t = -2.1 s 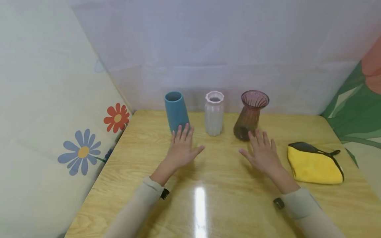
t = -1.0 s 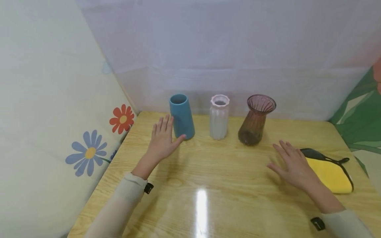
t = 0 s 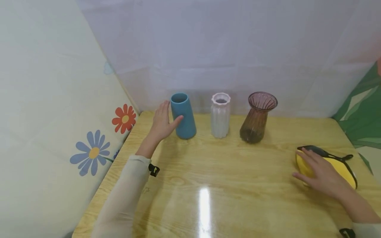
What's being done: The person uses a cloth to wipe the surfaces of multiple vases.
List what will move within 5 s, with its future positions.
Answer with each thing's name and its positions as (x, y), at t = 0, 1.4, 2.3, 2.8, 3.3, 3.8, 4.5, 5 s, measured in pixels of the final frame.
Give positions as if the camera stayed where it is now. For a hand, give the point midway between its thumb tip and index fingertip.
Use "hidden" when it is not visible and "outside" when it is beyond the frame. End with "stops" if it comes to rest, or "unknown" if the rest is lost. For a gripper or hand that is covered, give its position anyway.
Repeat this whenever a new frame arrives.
blue ceramic vase: (183, 116) (183, 116) (183, 116) (184, 117) (185, 120) (186, 124) (190, 129) (192, 133)
yellow cloth with black trim: (329, 168) (324, 167) (322, 165) (322, 165) (319, 160) (314, 155) (303, 150) (296, 145)
right hand: (288, 163) (300, 174) (304, 171) (301, 176) (304, 169) (311, 154) (309, 148) (304, 144)

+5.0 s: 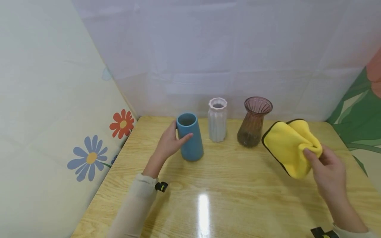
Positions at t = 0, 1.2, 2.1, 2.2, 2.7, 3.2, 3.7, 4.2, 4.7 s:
blue ceramic vase: (190, 137) (199, 144) (206, 148) stops
yellow cloth with black trim: (291, 147) (268, 143) (249, 142) (245, 142) (229, 139) (221, 137) (218, 137) (220, 140) (221, 147)
left hand: (181, 126) (191, 133) (197, 136) stops
right hand: (299, 147) (276, 144) (253, 142) (250, 142) (228, 141) (215, 145) (210, 145) (210, 147) (212, 154)

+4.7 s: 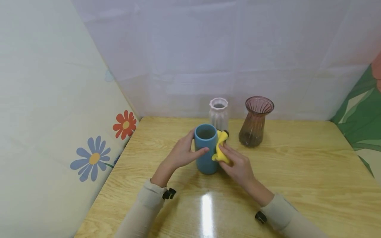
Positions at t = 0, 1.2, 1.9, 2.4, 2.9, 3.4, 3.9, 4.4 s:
yellow cloth with black trim: (221, 147) (228, 161) (224, 139) (220, 140) (220, 147) (221, 153) (220, 157) (227, 160)
right hand: (213, 154) (221, 161) (219, 135) (212, 139) (211, 146) (211, 154) (211, 162) (212, 171)

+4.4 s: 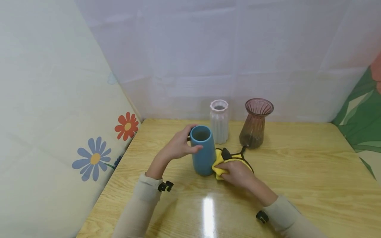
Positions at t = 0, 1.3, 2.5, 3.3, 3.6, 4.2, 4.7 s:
yellow cloth with black trim: (227, 161) (219, 140) (219, 150) (219, 156) (226, 160) (221, 140) (215, 142)
right hand: (212, 172) (211, 139) (209, 152) (209, 166) (211, 172) (215, 139) (206, 144)

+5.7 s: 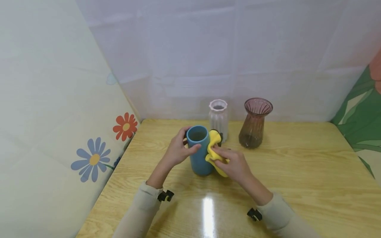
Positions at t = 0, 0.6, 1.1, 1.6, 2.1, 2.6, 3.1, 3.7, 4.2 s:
yellow cloth with black trim: (214, 151) (216, 157) (223, 159) (225, 154) (215, 144) (212, 146) (212, 146) (215, 153) (220, 158)
right hand: (207, 154) (207, 163) (208, 171) (216, 146) (204, 143) (204, 148) (204, 155) (206, 161) (206, 168)

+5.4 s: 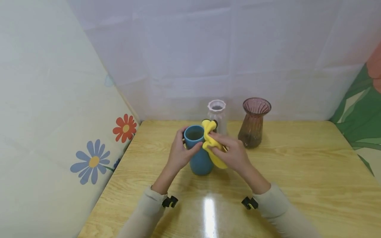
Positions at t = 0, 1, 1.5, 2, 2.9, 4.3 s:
yellow cloth with black trim: (212, 142) (212, 149) (213, 153) (215, 158) (226, 169) (210, 146)
right hand: (203, 141) (203, 150) (204, 156) (205, 163) (212, 158) (201, 147)

